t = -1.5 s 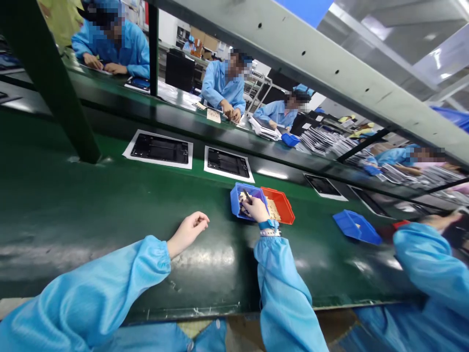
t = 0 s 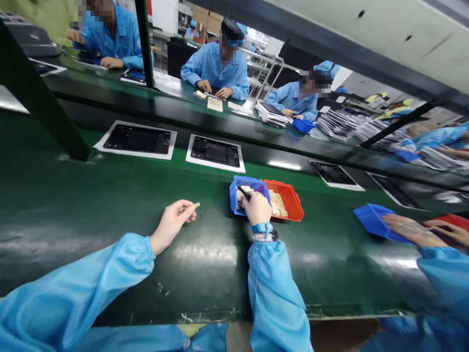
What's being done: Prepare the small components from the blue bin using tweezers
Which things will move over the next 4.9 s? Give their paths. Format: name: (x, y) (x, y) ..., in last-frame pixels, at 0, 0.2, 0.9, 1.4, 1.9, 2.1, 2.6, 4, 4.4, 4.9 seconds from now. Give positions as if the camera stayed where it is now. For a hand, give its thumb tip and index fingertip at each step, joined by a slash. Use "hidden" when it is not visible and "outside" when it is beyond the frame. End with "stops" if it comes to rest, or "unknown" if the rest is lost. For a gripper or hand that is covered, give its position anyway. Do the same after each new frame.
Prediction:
black tweezers: (244, 193) (245, 195) (217, 228) (218, 227) (298, 206) (296, 207) (217, 231) (253, 250) (239, 247) (220, 244)
small flex component with thin wire: (198, 208) (198, 209) (202, 219) (202, 220) (203, 222) (204, 224) (201, 228) (258, 279) (237, 276) (211, 273)
left hand: (196, 206)/(195, 208) (197, 210)/(198, 212) (198, 220)/(202, 221) (199, 220)/(202, 222) (198, 223)/(199, 224) (199, 224)/(201, 219) (197, 225)/(196, 225) (261, 192)/(259, 195) (281, 187)/(279, 188) (215, 253)/(215, 261)
right hand: (244, 197)/(243, 196) (245, 201)/(243, 196) (201, 221)/(201, 216) (204, 219)/(200, 221) (287, 200)/(288, 204) (288, 204)/(287, 203) (203, 229)/(198, 228) (264, 282)/(233, 266) unknown

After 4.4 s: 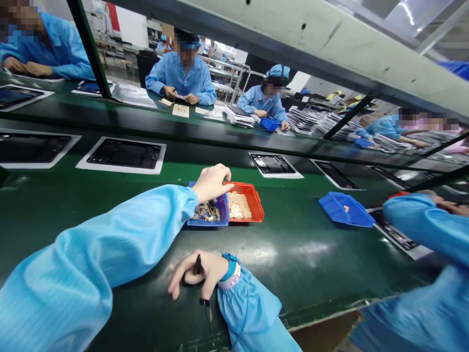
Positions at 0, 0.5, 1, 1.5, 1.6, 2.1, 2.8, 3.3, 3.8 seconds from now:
black tweezers: (170, 261) (146, 261) (144, 234) (145, 246) (144, 243) (130, 244) (148, 233) (129, 249) (119, 269)
small flex component with thin wire: (162, 300) (126, 303) (105, 256) (106, 252) (108, 255) (100, 262) (127, 242) (111, 263) hidden
left hand: (230, 185)/(229, 186) (125, 277)/(138, 285) (101, 248)/(96, 262) (103, 249)/(94, 258) (102, 250)/(92, 260) (99, 257)/(91, 267) (85, 207)/(90, 220) (123, 260)/(126, 266) (126, 286)/(118, 286)

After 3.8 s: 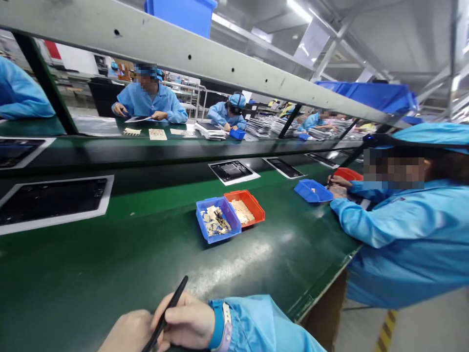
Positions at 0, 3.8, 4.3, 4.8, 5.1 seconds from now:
black tweezers: (166, 315) hidden hidden (167, 295) (168, 301)
small flex component with thin wire: hidden (165, 312) (165, 312) (157, 326) (155, 335)
left hand: (165, 334)/(154, 339) (177, 328)/(161, 313) (177, 328)/(158, 316) (176, 325)/(159, 320) (173, 326)/(159, 325)

